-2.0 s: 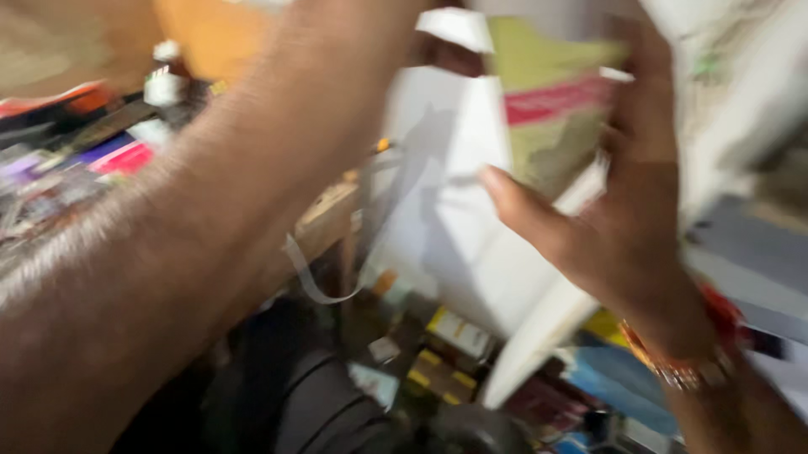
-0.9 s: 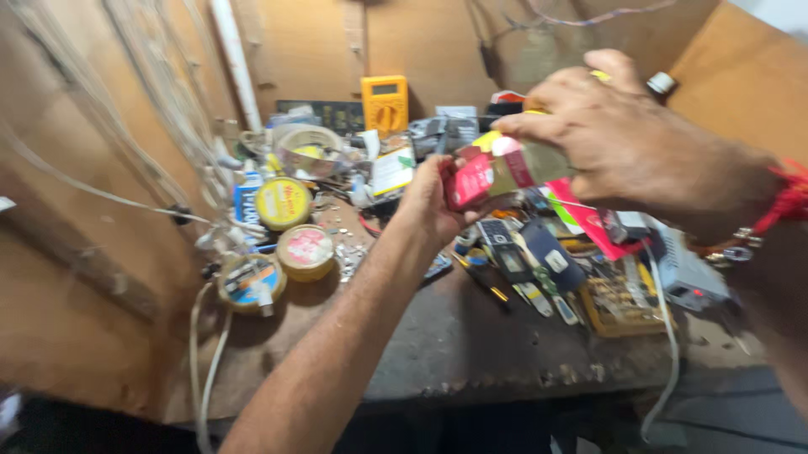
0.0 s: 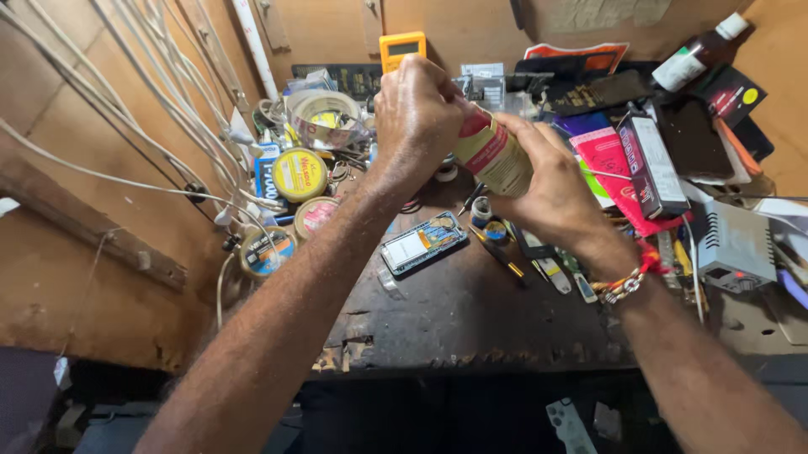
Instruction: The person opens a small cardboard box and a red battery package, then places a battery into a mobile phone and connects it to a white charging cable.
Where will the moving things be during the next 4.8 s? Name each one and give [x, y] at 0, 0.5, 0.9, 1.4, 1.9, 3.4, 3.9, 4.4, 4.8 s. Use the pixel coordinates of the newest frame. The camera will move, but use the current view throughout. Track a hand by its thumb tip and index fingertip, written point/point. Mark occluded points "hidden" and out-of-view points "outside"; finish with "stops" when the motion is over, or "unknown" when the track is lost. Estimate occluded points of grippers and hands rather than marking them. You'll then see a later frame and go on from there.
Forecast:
yellow battery package with pink stripe: [492, 151] [460, 176] [457, 200] [453, 226] [451, 256] [557, 122] [547, 123] [547, 146] [547, 146]
red phone battery: hidden hidden hidden [457, 171] [441, 204] [410, 218] [411, 227] [417, 234] [399, 227]
clear plastic battery sleeve: hidden hidden hidden hidden [441, 204] [408, 217] [410, 225] [416, 231] [399, 227]
left hand: [467, 104]/[451, 100] [451, 117]/[433, 96] [451, 146]/[439, 128] [458, 170]/[449, 147] [446, 188]/[424, 170] [401, 201]/[392, 176] [401, 204]/[402, 185] [404, 206]/[394, 188] [407, 220]/[402, 182]
right hand: [486, 203]/[494, 119] [444, 212]/[461, 136] [438, 238]/[465, 158] [427, 257]/[468, 197] [421, 293]/[473, 232] [536, 160]/[583, 128] [524, 152]/[580, 132] [406, 246]/[404, 241] [409, 264]/[411, 242]

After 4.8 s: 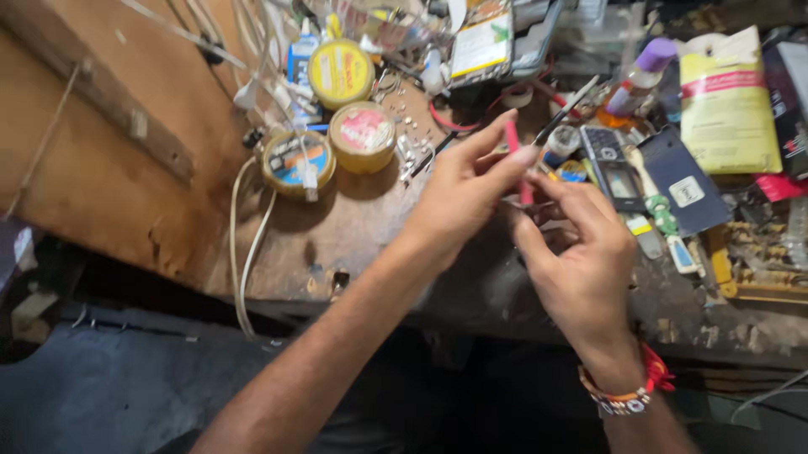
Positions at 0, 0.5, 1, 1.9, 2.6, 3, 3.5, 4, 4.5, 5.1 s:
red phone battery: [519, 161] [516, 152] [527, 170] [547, 190] [545, 183] [542, 195] [574, 207] [573, 182] [569, 128] [550, 143]
clear plastic battery sleeve: [519, 161] [519, 149] [531, 163] [551, 191] [550, 172] [543, 189] [565, 201] [566, 182] [577, 125] [587, 118]
left hand: [533, 153]/[529, 111] [512, 149]/[520, 101] [513, 156]/[517, 108] [528, 168]/[556, 85] [544, 93]/[538, 68] [518, 153]/[517, 154] [492, 154]/[500, 159] [514, 161]/[524, 161] [496, 111]/[529, 126] [500, 148]/[516, 133]
right hand: [523, 206]/[532, 180] [543, 191]/[552, 159] [530, 191]/[545, 147] [539, 201]/[559, 163] [568, 197]/[588, 160] [567, 200]/[576, 171] [587, 210]/[587, 186] [611, 176]/[613, 171] [629, 88]/[618, 101] [632, 77]/[627, 88]

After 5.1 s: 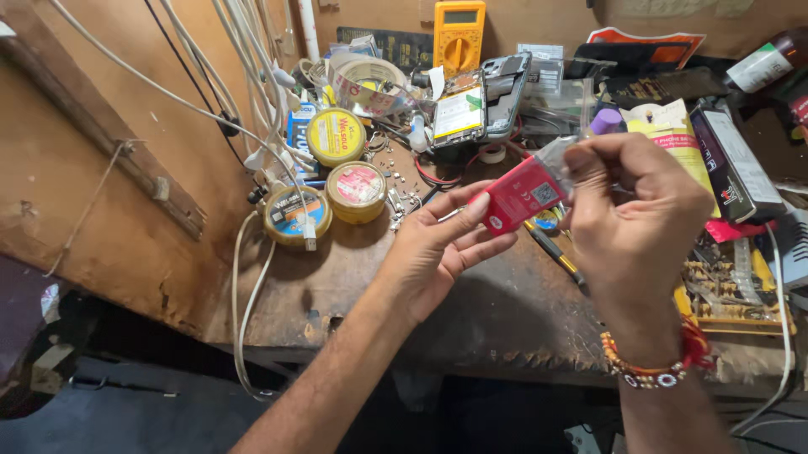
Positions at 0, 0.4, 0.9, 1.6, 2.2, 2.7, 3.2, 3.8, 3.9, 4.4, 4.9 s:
red phone battery: [520, 195] [481, 184] [500, 195] [531, 221] [525, 235] [556, 238] [568, 232] [533, 221] [535, 223] [533, 232] [531, 229]
clear plastic battery sleeve: [543, 178] [653, 161] [613, 212] [609, 205] stops
left hand: [479, 200]/[492, 188] [460, 195]/[465, 177] [470, 198]/[472, 181] [405, 186]/[408, 165] [426, 186]/[423, 181] [469, 214]/[471, 186] [500, 230]/[503, 195] [522, 223]/[532, 207] [522, 225]/[534, 212] stops
right hand: [577, 146]/[574, 154] [710, 137]/[709, 143] [640, 210]/[681, 194] [552, 219]/[548, 209] [543, 231]/[543, 219] [582, 237]/[563, 221] [585, 233]/[560, 227] [581, 218]/[575, 206] [569, 226]/[562, 213] [553, 237]/[548, 227] [544, 225]/[539, 217]

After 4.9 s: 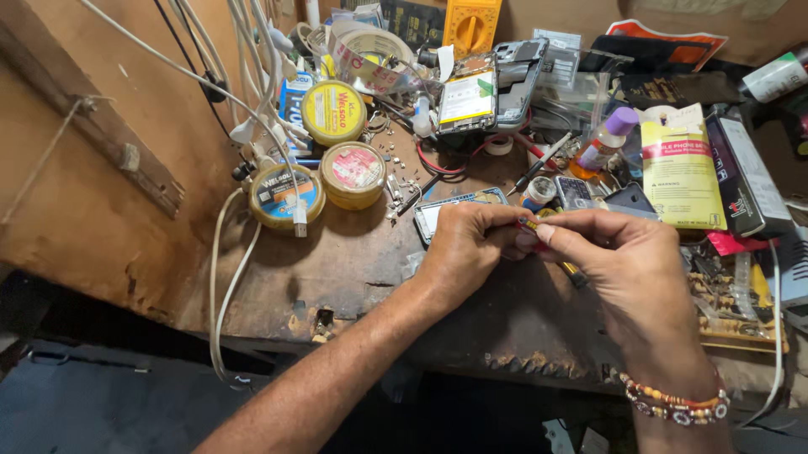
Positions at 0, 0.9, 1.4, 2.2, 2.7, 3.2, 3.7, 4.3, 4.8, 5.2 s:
red phone battery: [533, 233] [545, 221] [546, 222] [534, 223] [532, 224] [523, 211] [527, 209] [526, 211] [555, 200] [555, 215]
small keypad phone without covers: [461, 212] [461, 212] [461, 212] [461, 212] [461, 212] [461, 212] [461, 212] [461, 212] [461, 212] [495, 207]
left hand: [522, 231]/[536, 218] [522, 223]/[537, 206] [525, 224]/[541, 208] [529, 226]/[538, 215] [531, 229]/[536, 216] [532, 219]/[532, 205] [516, 190]/[517, 200] [512, 191]/[516, 199] [484, 159]/[492, 152] [468, 236]/[473, 188]
right hand: [548, 230]/[543, 221] [573, 216]/[571, 204] [571, 222]/[570, 214] [556, 222]/[569, 224] [552, 222]/[566, 235] [583, 207]/[576, 211] [549, 202]/[553, 209] [546, 195]/[548, 197] [574, 211]/[567, 207] [576, 220]/[567, 219]

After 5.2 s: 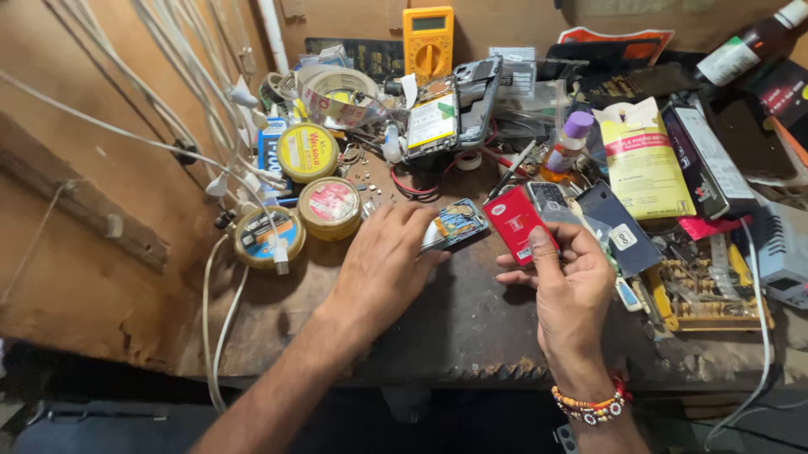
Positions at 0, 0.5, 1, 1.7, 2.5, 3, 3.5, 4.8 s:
red phone battery: [519, 226] [513, 230] [515, 230] [532, 224] [511, 209] [455, 205] [451, 205] hidden
small keypad phone without covers: [446, 228] [437, 225] [441, 226] [447, 223] [450, 191] [453, 194] [454, 196] [446, 181]
left hand: [439, 255]/[436, 210] [423, 256]/[406, 206] [436, 239]/[417, 186] [451, 243]/[453, 207] [420, 177]/[456, 173] [422, 186]/[452, 174] [421, 187]/[452, 177] [419, 183]/[436, 148]
right hand: [538, 229]/[532, 227] [532, 232]/[528, 230] [536, 232]/[529, 231] [554, 235]/[549, 223] [535, 202]/[554, 181] [483, 191]/[470, 169] [466, 191]/[465, 168] [429, 222]/[447, 200]

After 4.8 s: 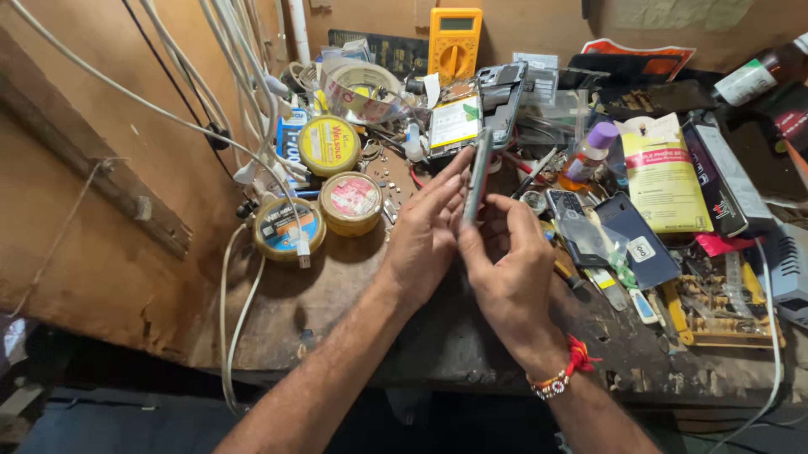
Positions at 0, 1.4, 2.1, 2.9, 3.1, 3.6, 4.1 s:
small keypad phone without covers: [477, 183] [475, 200] [475, 200] [489, 217] [489, 215] [490, 221] [487, 224]
left hand: [452, 184]/[468, 150] [473, 228]/[456, 174] [476, 229]/[462, 175] [486, 245]/[479, 183] [485, 246]/[479, 183] [484, 250]/[477, 189] [483, 253]/[477, 193]
right hand: [462, 223]/[479, 202] [494, 220]/[488, 215] [499, 220]/[488, 216] [523, 175]/[510, 178] [524, 167]/[517, 156] [509, 178]/[504, 165] [500, 173]/[501, 169]

